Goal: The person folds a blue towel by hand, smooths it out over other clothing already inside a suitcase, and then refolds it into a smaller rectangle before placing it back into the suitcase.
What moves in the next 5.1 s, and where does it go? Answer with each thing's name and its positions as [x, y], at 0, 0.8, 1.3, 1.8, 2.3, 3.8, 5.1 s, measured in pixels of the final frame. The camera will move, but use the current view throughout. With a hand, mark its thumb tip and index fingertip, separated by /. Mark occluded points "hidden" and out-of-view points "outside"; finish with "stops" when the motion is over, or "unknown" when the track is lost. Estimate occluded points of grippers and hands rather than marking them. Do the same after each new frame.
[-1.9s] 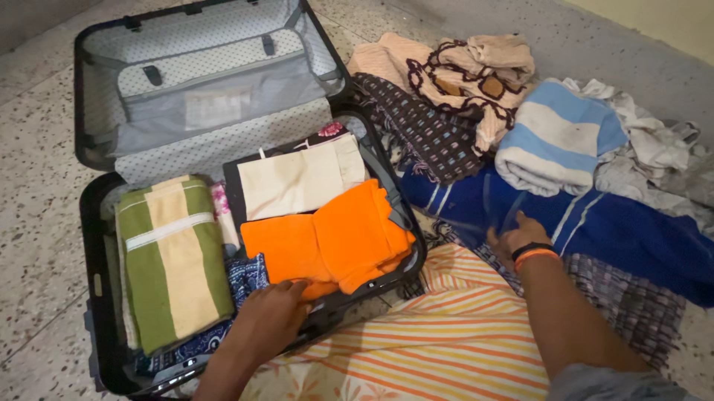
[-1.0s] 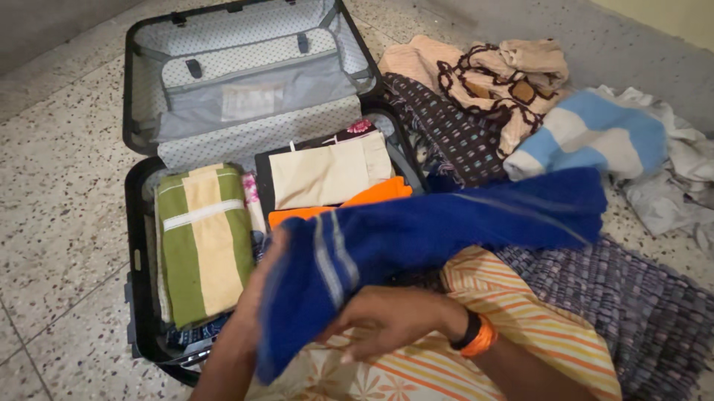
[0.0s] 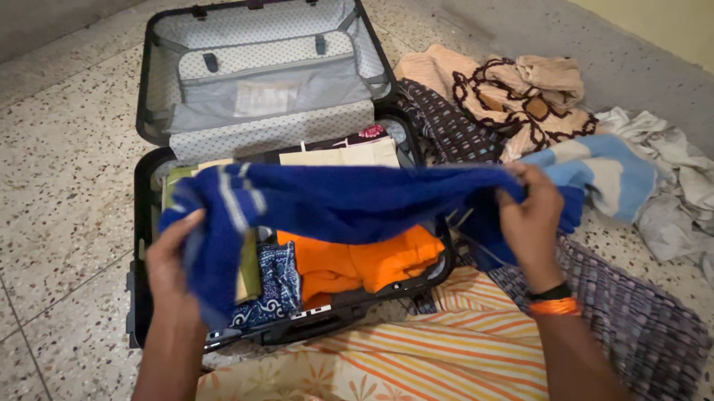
dark blue towel with white stripes: [363, 203] [411, 241] [361, 232] [360, 227] [362, 224] [347, 223] [321, 194]
left hand: [200, 218]/[210, 199] [336, 262]/[339, 248] [248, 240]/[257, 204] [275, 229]/[293, 241] [369, 279]/[380, 295] [211, 217]/[235, 205] [275, 241]/[279, 233]
right hand: [499, 189]/[507, 169] [382, 317]/[365, 289] [483, 204]/[480, 179] [446, 224]/[458, 187] [446, 220]/[433, 199] [470, 186]/[459, 185] [416, 222]/[433, 208]

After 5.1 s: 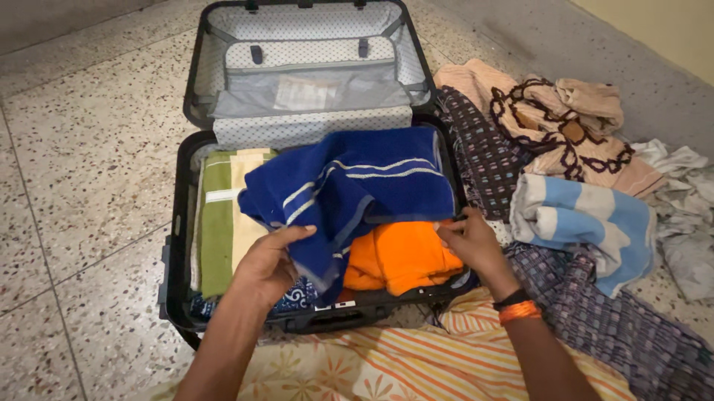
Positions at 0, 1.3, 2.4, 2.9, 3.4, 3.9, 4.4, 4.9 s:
dark blue towel with white stripes: [351, 189] [383, 235] [370, 237] [377, 219] [388, 230] [384, 224] [404, 215] [345, 192]
left hand: [307, 229]/[310, 222] [269, 314]/[288, 285] [291, 267]/[243, 250] [394, 312]/[399, 297] [328, 213]/[348, 217] [246, 189]/[280, 174] [224, 186]/[262, 181] [187, 198]/[191, 157]
right hand: [440, 227]/[458, 215] [535, 222]/[539, 209] [472, 221]/[481, 205] [390, 259]/[393, 231] [407, 321]/[399, 262] [458, 295]/[448, 254] [597, 219]/[565, 218] [544, 208]/[546, 196]

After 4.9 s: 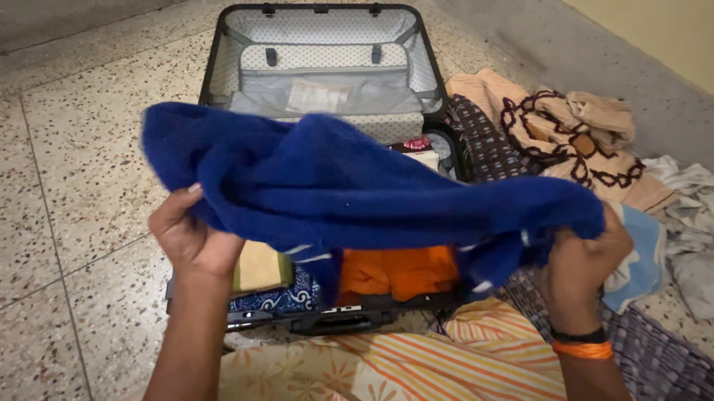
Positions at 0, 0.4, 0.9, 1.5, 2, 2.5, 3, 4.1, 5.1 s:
dark blue towel with white stripes: [363, 195] [382, 221] [399, 224] [333, 226] [361, 242] [358, 222] [360, 215] [366, 219] [366, 219]
left hand: [210, 195]/[214, 155] [240, 190]/[261, 177] [290, 207]/[300, 190] [211, 206]/[227, 185] [233, 203]/[249, 195] [234, 218]/[237, 197] [186, 202]/[202, 187] [386, 294]/[381, 289] [381, 291]/[385, 290]
right hand: [560, 219]/[563, 207] [524, 233]/[529, 202] [424, 264]/[414, 239] [406, 301]/[398, 268] [408, 321]/[397, 283] [430, 267]/[408, 253] [404, 260]/[404, 255] [399, 289]/[403, 280] [401, 291]/[407, 282]

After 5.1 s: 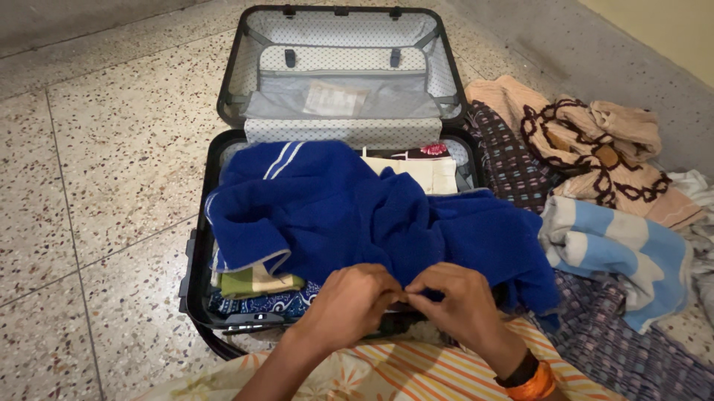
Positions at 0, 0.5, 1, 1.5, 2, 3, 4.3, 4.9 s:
left hand: [391, 297]/[395, 295] [395, 312]/[385, 304] [392, 310]/[387, 303] [394, 301]/[385, 295] [397, 303]/[385, 300] [402, 322]/[391, 322] [402, 338]/[405, 331] [408, 350]/[392, 340]
right hand: [411, 297]/[417, 288] [407, 304]/[415, 294] [409, 302]/[415, 294] [411, 300]/[414, 295] [408, 310]/[411, 305] [420, 276]/[427, 273] [423, 276]/[418, 264] [421, 271]/[420, 260]

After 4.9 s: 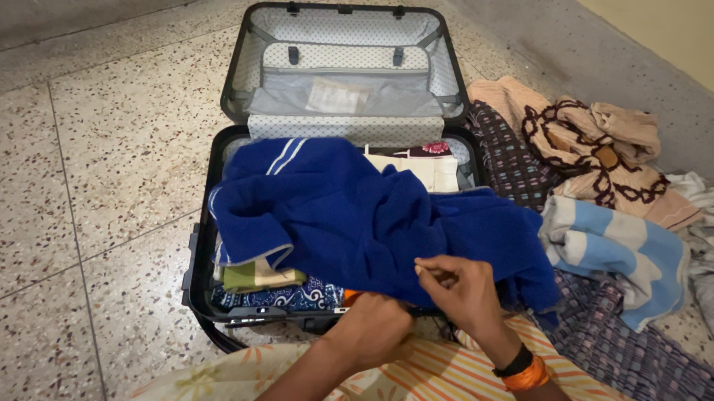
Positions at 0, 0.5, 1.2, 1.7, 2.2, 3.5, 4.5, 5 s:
dark blue towel with white stripes: [379, 223] [376, 223] [378, 218] [380, 212] [379, 212] [382, 215] [385, 205] [408, 198]
left hand: [406, 348]/[390, 338] [397, 331]/[396, 326] [367, 276]/[352, 289] [367, 239]/[368, 239] [343, 226]/[367, 208] [379, 237]/[380, 251] [294, 198]/[297, 218] [312, 197]/[332, 190]
right hand: [420, 270]/[419, 258] [429, 266]/[423, 255] [432, 261]/[433, 261] [453, 247]/[442, 241] [450, 245]/[458, 223] [438, 264]/[431, 253] [570, 240]/[564, 219] [643, 236]/[644, 199]

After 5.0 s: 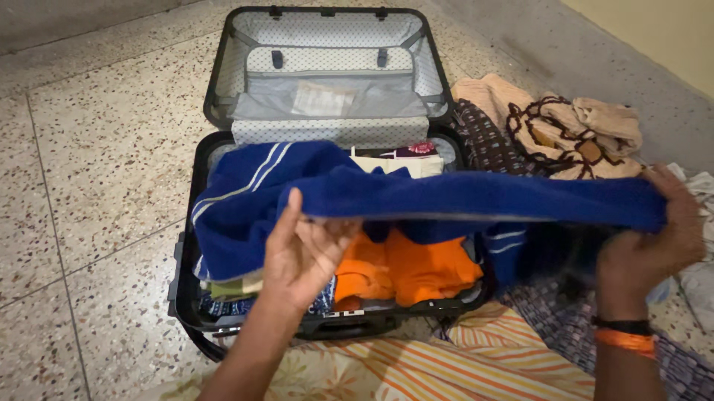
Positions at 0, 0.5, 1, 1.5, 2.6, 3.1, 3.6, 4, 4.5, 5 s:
dark blue towel with white stripes: [396, 200] [380, 223] [376, 214] [391, 223] [374, 230] [370, 239] [374, 238] [370, 238] [378, 240] [371, 242]
left hand: [300, 203]/[320, 196] [376, 274]/[383, 275] [304, 215]/[312, 217] [361, 249]/[363, 247] [377, 264]/[374, 240] [359, 319]/[346, 305] [357, 273]/[342, 250] [325, 285]/[308, 264] [311, 250]/[306, 232] [238, 252]/[238, 249]
right hand: [629, 230]/[628, 193] [438, 292]/[439, 241] [460, 251]/[447, 235] [402, 286]/[397, 249] [365, 331]/[351, 307] [425, 264]/[423, 225] [408, 269]/[418, 252] [407, 270]/[405, 248] [418, 270]/[401, 244] [413, 258]/[431, 226]

